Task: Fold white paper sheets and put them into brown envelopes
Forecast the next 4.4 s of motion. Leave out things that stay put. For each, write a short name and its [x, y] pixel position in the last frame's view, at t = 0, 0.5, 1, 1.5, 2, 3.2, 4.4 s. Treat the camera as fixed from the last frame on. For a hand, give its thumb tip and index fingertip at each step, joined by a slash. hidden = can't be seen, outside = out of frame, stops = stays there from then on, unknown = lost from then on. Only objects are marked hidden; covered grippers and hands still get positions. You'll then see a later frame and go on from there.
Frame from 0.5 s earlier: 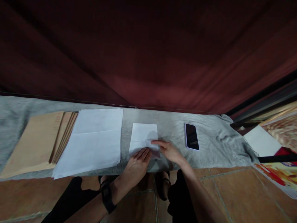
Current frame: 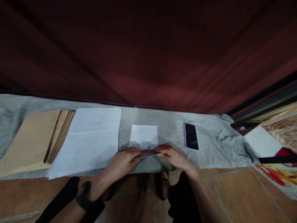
folded white paper sheet: [144, 140] [145, 138] [144, 135] stops
left hand: [140, 161]/[141, 154] [137, 142]/[130, 147] [136, 135]/[133, 140] [134, 133]/[131, 139] [134, 132]/[132, 136] [134, 132]/[132, 133] [148, 139]/[142, 128]
right hand: [157, 154]/[152, 155] [157, 142]/[157, 148] [156, 136]/[156, 139] [156, 132]/[157, 135] [156, 130]/[158, 132] [139, 138]/[140, 129] [145, 138]/[146, 128]

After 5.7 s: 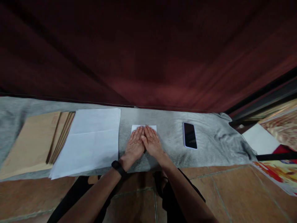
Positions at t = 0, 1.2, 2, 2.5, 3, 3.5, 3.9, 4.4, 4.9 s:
folded white paper sheet: [144, 133] [143, 134] [145, 134] [144, 134] [144, 134] [143, 133] [144, 132] [148, 127] [145, 140]
left hand: [143, 141]/[144, 131] [153, 142]/[155, 133] [137, 135]/[134, 126] [142, 143]/[143, 132] [140, 143]/[138, 132] [134, 143]/[141, 137] [132, 139]/[137, 136] [139, 132]/[135, 125] [134, 137]/[140, 131]
right hand: [143, 137]/[144, 128] [155, 135]/[155, 128] [155, 134]/[156, 126] [142, 140]/[143, 130] [150, 136]/[153, 127] [141, 146]/[143, 134] [142, 143]/[142, 134] [153, 132]/[153, 129] [163, 131]/[160, 128]

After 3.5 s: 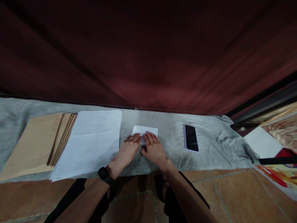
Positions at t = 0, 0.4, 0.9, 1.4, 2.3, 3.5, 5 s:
folded white paper sheet: [144, 135] [145, 134] [150, 129] [146, 142] stops
left hand: [136, 145]/[142, 138] [133, 141]/[139, 138] [141, 133]/[136, 127] [136, 139]/[142, 133] [150, 149]/[146, 136] [147, 154]/[150, 141] [147, 156]/[148, 144]
right hand: [142, 148]/[144, 135] [144, 145]/[144, 135] [154, 133]/[154, 131] [164, 132]/[162, 130] [146, 147]/[145, 136] [144, 148]/[144, 137] [147, 147]/[147, 136]

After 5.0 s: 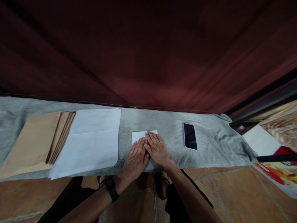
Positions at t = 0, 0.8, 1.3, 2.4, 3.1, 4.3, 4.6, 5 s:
folded white paper sheet: [145, 141] [147, 141] [149, 144] stops
left hand: [146, 155]/[147, 143] [138, 145]/[139, 135] [136, 142]/[138, 131] [152, 150]/[153, 139] [143, 147]/[143, 136] [145, 156]/[148, 144] [141, 148]/[140, 139] [139, 139]/[139, 133]
right hand: [145, 146]/[146, 135] [158, 137]/[158, 131] [159, 135]/[157, 136] [162, 134]/[157, 129] [147, 145]/[148, 134] [146, 154]/[147, 142] [158, 147]/[162, 137] [147, 156]/[148, 142]

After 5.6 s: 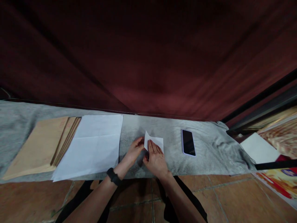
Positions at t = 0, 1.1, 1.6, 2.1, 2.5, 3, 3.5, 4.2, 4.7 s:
folded white paper sheet: [153, 144] [147, 145] stops
left hand: [147, 146]/[150, 140] [137, 140]/[136, 127] [156, 157]/[158, 145] [156, 160]/[154, 145] [157, 159]/[155, 145] [156, 159]/[155, 146] [152, 154]/[151, 143] stops
right hand: [146, 155]/[148, 141] [159, 147]/[158, 146] [160, 146]/[159, 145] [162, 146]/[160, 145] [162, 146]/[160, 145] [163, 146]/[161, 144] [161, 146]/[159, 142] [163, 144]/[163, 138] [183, 142]/[194, 142]

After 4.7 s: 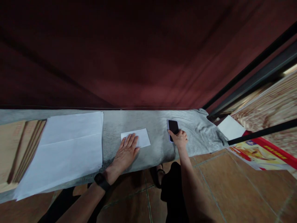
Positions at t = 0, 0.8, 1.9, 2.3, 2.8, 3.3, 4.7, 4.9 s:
smartphone in lavender case: [174, 131] [174, 131] [173, 130] [173, 130] [174, 131] [173, 130] [184, 121] [184, 122]

